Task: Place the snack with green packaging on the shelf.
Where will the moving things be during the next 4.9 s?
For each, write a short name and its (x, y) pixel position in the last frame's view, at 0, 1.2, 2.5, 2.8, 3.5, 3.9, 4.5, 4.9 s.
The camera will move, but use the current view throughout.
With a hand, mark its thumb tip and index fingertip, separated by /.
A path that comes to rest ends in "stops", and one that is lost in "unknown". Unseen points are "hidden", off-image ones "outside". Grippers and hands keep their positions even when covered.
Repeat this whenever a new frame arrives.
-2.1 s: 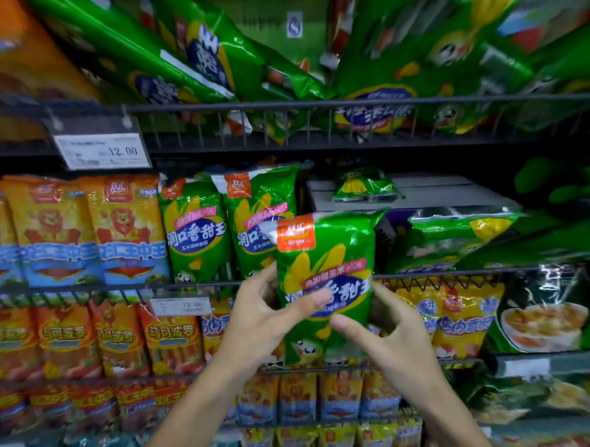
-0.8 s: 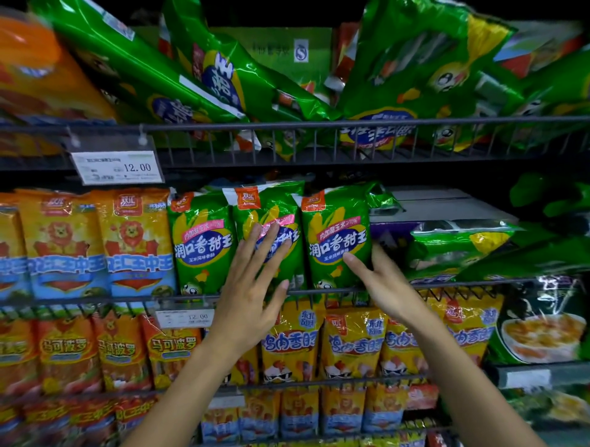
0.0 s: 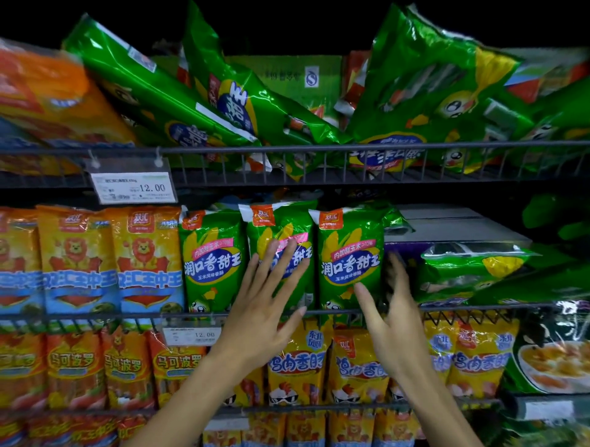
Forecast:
green corn sausage pack: (470, 272) (470, 272) (411, 281) (523, 320) (512, 287) (480, 233) (433, 253) (434, 255)
left hand: (306, 302)/(303, 254) (382, 321)/(387, 273) unknown
right hand: (359, 286)/(388, 253) (460, 327)/(470, 302) outside (550, 340)/(520, 371) (551, 285)/(519, 266) (484, 280)/(499, 250) (456, 270)/(448, 265) (448, 264)/(439, 270)

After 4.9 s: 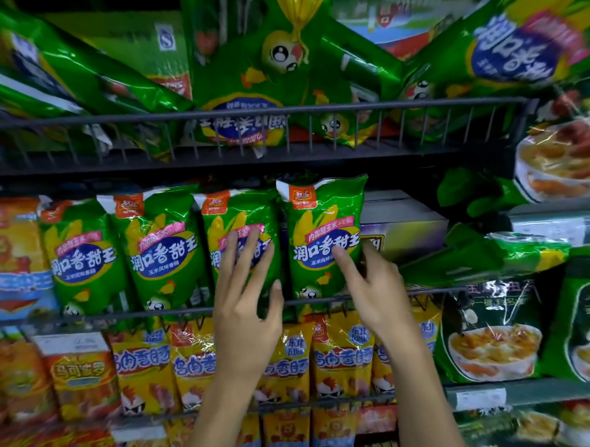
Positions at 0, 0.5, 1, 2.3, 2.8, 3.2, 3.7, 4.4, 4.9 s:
green corn sausage pack: (484, 258) (484, 258) (484, 258) (393, 217) (443, 264) (478, 313) (448, 284) (425, 213) (410, 235)
left hand: (275, 277)/(268, 240) (297, 284)/(285, 239) (321, 288)/(323, 262) (403, 241)/(360, 247) (434, 280)/(399, 271) (385, 303)/(361, 267) (454, 303)/(426, 268) (421, 227)/(388, 194) (397, 255)/(370, 213)
right hand: (338, 249)/(346, 257) (338, 248)/(348, 264) (426, 307)/(434, 286) (448, 294)/(461, 251) (485, 301)/(446, 278) (519, 282)/(493, 269) (490, 279)/(490, 235) (445, 235)/(448, 208) (429, 257)/(430, 228)

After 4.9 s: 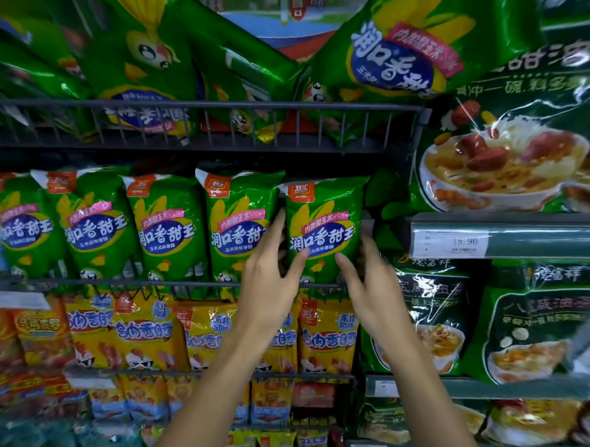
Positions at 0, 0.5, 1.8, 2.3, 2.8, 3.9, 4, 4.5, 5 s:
green corn sausage pack: (401, 55) (401, 55) (401, 55) (417, 33) (381, 1) (383, 16) (378, 23) (365, 47) (364, 43)
left hand: (307, 250)/(285, 208) (306, 273)/(299, 229) (305, 157)/(318, 92) (368, 61)/outside (355, 38)/outside outside/(356, 14) outside/(350, 25) (358, 20)/(309, 21) (350, 34)/outside
right hand: (339, 255)/(350, 227) (326, 264)/(357, 219) (433, 128)/(477, 80) (432, 76)/(441, 62) outside/(443, 33) (436, 2)/(421, 59) (433, 3)/(415, 56) (411, 48)/(427, 22) (395, 80)/(411, 18)

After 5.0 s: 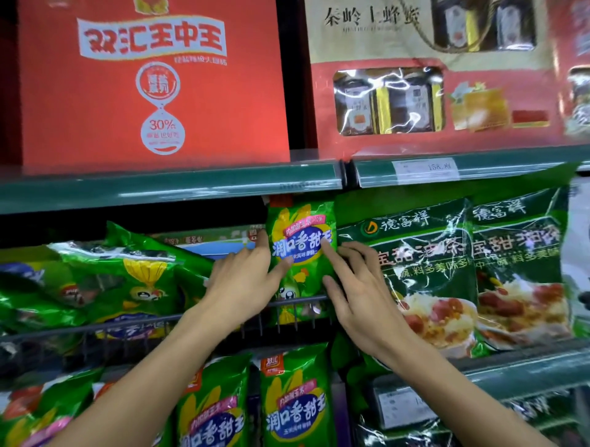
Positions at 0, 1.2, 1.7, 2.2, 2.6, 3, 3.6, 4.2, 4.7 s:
green corn sausage pack: (180, 263) (180, 263) (151, 266) (171, 265) (161, 266) (159, 265) (211, 232) (218, 242) (215, 257)
left hand: (290, 252)/(261, 229) (207, 326)/(219, 293) (179, 363)/(203, 324) (192, 347)/(204, 295) (186, 350)/(197, 298) (192, 352)/(206, 305) (207, 284)/(200, 256) (200, 284)/(196, 265) (200, 288)/(194, 274)
right hand: (326, 277)/(327, 240) (256, 289)/(253, 255) (197, 280)/(205, 250) (213, 277)/(234, 254) (211, 285)/(226, 245) (218, 288)/(226, 253) (248, 262)/(262, 238) (255, 261)/(268, 228) (248, 299)/(260, 242)

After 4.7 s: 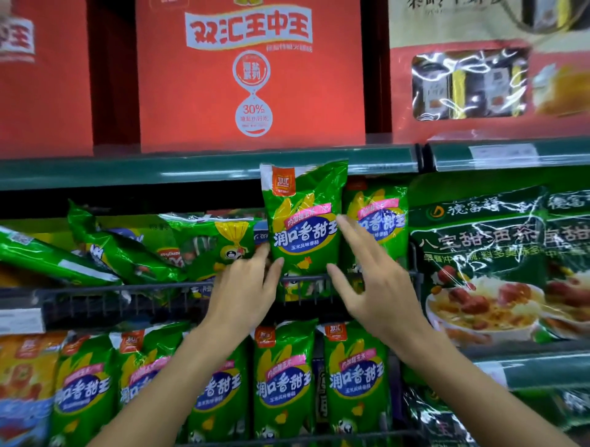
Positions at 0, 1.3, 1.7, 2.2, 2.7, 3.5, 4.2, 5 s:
green corn sausage pack: (304, 229) (305, 233) (306, 233) (305, 236) (290, 230) stops
green corn sausage pack: (212, 249) (212, 249) (212, 249) (212, 249) (212, 249) (212, 249) (206, 237) (189, 213)
left hand: (281, 256)/(271, 245) (284, 252)/(272, 249) (281, 244)/(276, 237) (284, 253)/(283, 257) (303, 280)/(307, 249) (251, 313)/(261, 286) (189, 251)/(184, 217) (176, 236)/(190, 228)
right hand: (328, 268)/(340, 218) (331, 270)/(343, 233) (341, 273)/(349, 234) (336, 272)/(340, 239) (326, 282)/(328, 241) (332, 291)/(330, 261) (231, 253)/(251, 241) (208, 237)/(208, 232)

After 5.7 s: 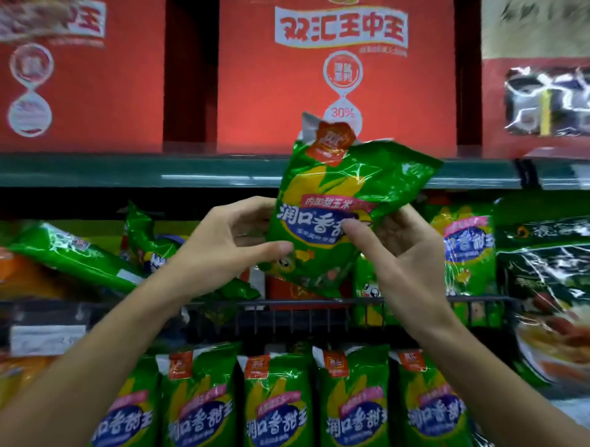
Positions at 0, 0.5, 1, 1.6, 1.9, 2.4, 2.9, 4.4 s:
green corn sausage pack: (336, 210) (321, 231) (319, 251) (314, 250) stops
left hand: (292, 244)/(296, 208) (298, 265)/(294, 230) (302, 265)/(302, 254) (297, 260)/(277, 248) (287, 241)/(279, 244) (306, 265)/(302, 224) (338, 260)/(343, 221) (123, 341)/(143, 303)
right hand: (350, 224)/(355, 204) (345, 234)/(345, 213) (350, 273)/(360, 232) (334, 295)/(346, 251) (330, 285)/(344, 237) (351, 293)/(362, 249) (344, 270)/(356, 227) (180, 286)/(194, 245)

